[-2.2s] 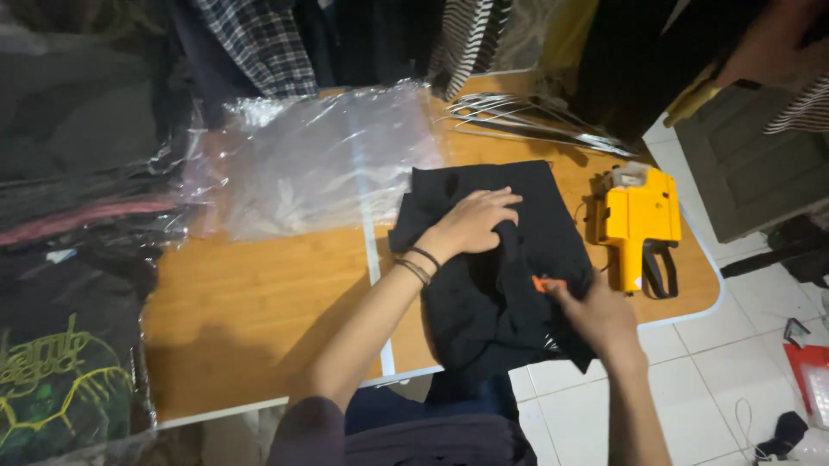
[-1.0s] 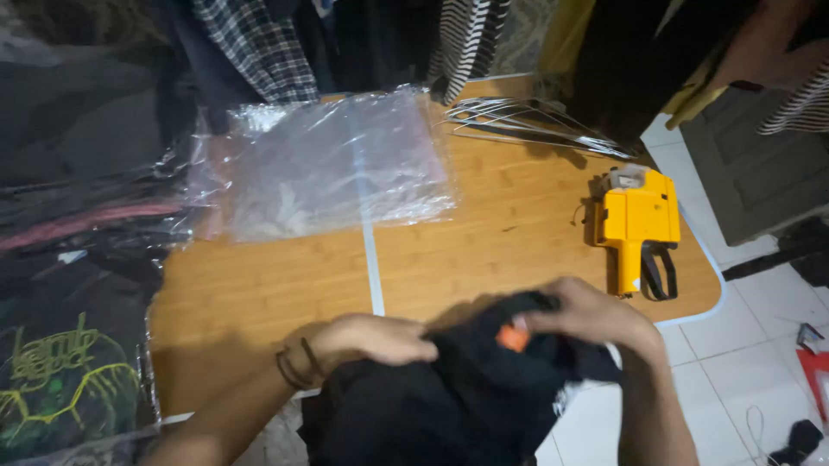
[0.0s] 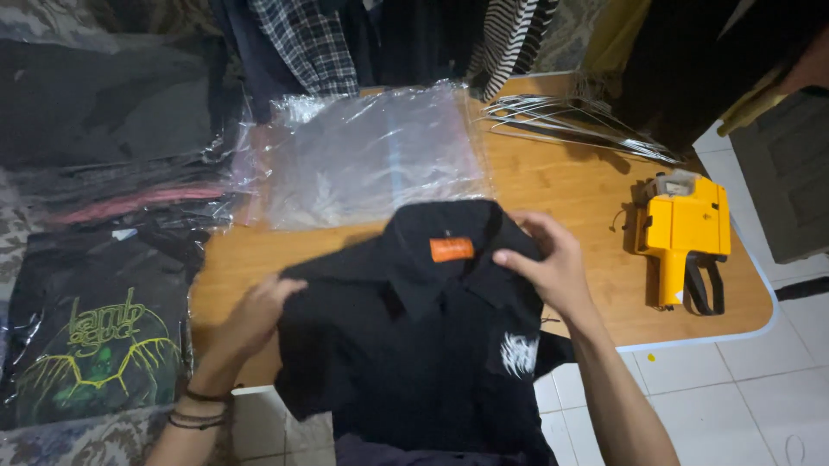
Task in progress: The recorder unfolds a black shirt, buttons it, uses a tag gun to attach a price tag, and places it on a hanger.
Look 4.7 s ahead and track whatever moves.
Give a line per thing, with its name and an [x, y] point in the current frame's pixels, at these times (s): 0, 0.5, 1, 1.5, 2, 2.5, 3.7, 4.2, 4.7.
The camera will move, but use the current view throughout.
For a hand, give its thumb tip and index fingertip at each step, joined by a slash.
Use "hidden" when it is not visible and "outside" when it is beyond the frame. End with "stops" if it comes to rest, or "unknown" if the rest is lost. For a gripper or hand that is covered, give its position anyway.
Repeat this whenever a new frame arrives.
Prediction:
black short-sleeved button-up shirt: [421, 343] [396, 362] [412, 416] [425, 322] [417, 240] [424, 260] [418, 254] stops
left hand: [294, 300]/[305, 290] [234, 290]/[245, 273] [176, 386]/[202, 361] [263, 237]/[260, 228] [211, 140]/[205, 134] [275, 181]/[272, 161] [396, 165]/[399, 146] [397, 165]/[401, 149] [401, 162]/[402, 155]
right hand: [494, 262]/[501, 223] [536, 322]/[533, 311] [647, 347]/[668, 356] [543, 203]/[550, 197] [560, 84]/[568, 74] [512, 134]/[523, 128] [407, 165]/[405, 146] [415, 159]/[417, 153] [416, 160]/[415, 152]

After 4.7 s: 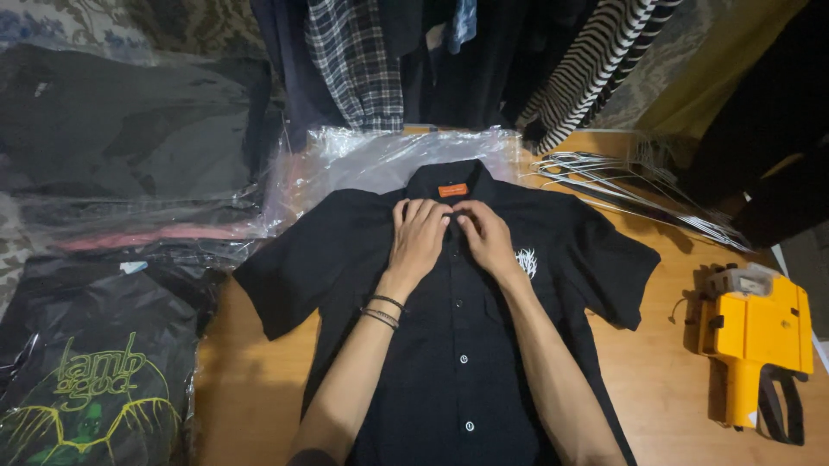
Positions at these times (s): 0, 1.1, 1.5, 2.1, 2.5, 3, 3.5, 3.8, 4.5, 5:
right hand: [461, 216]/[461, 207] [462, 223]/[462, 216] [459, 227]/[463, 216] [456, 227]/[462, 215] [460, 228]/[462, 217] [459, 228]/[460, 219] [463, 228]/[461, 222] [461, 230]/[462, 224] stops

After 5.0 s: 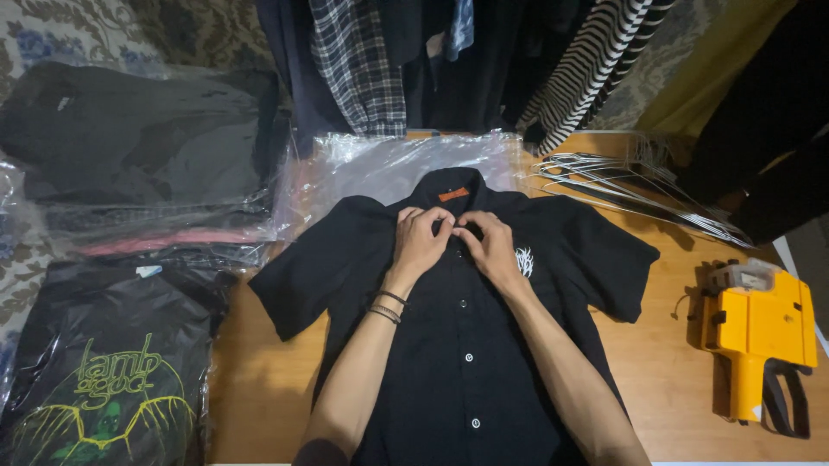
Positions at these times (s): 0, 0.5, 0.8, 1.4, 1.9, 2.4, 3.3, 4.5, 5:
left hand: [451, 219]/[450, 221] [450, 219]/[450, 221] [449, 218]/[449, 220] [449, 215]/[449, 216] [433, 215]/[438, 220] [442, 229]/[423, 217] [444, 238]/[456, 233] [452, 255]/[449, 251] [453, 255]/[449, 253]
right hand: [456, 230]/[462, 221] [459, 232]/[462, 221] [458, 231]/[462, 222] [462, 228]/[464, 222] [495, 229]/[488, 215] [497, 248]/[489, 238] [470, 250]/[467, 242] [460, 255]/[466, 251] [461, 258]/[466, 257]

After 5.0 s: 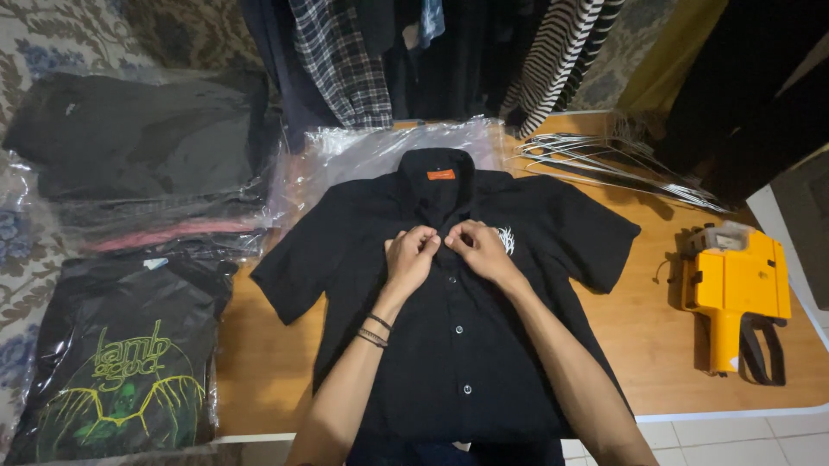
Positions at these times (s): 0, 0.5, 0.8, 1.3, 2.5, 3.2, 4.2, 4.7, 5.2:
yellow price tag gun: [736, 283] [736, 283] [736, 283] [736, 283] [736, 283] [736, 283] [725, 273] [594, 232] [435, 231]
left hand: [439, 238]/[435, 237] [435, 236]/[433, 235] [440, 240]/[437, 238] [443, 246]/[442, 241] [424, 243]/[414, 242] [433, 248]/[430, 222] [433, 238]/[433, 238] [398, 216]/[407, 211] [360, 214]/[384, 191]
right hand: [447, 240]/[452, 240] [448, 240]/[448, 238] [450, 241]/[448, 237] [453, 243]/[448, 238] [484, 231]/[493, 230] [457, 234]/[469, 207] [688, 320]/[747, 323] [607, 291]/[614, 264] [485, 261]/[470, 240]

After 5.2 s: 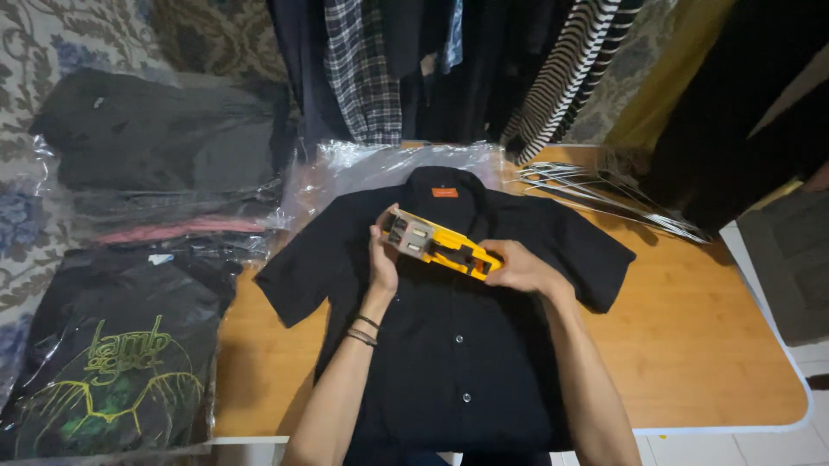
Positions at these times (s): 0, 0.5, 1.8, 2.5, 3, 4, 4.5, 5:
left hand: [372, 226]/[395, 206] [390, 228]/[396, 212] [404, 242]/[407, 244] [402, 241]/[405, 244] stops
right hand: [489, 279]/[475, 258] [486, 261]/[493, 253] [486, 269]/[490, 252] stops

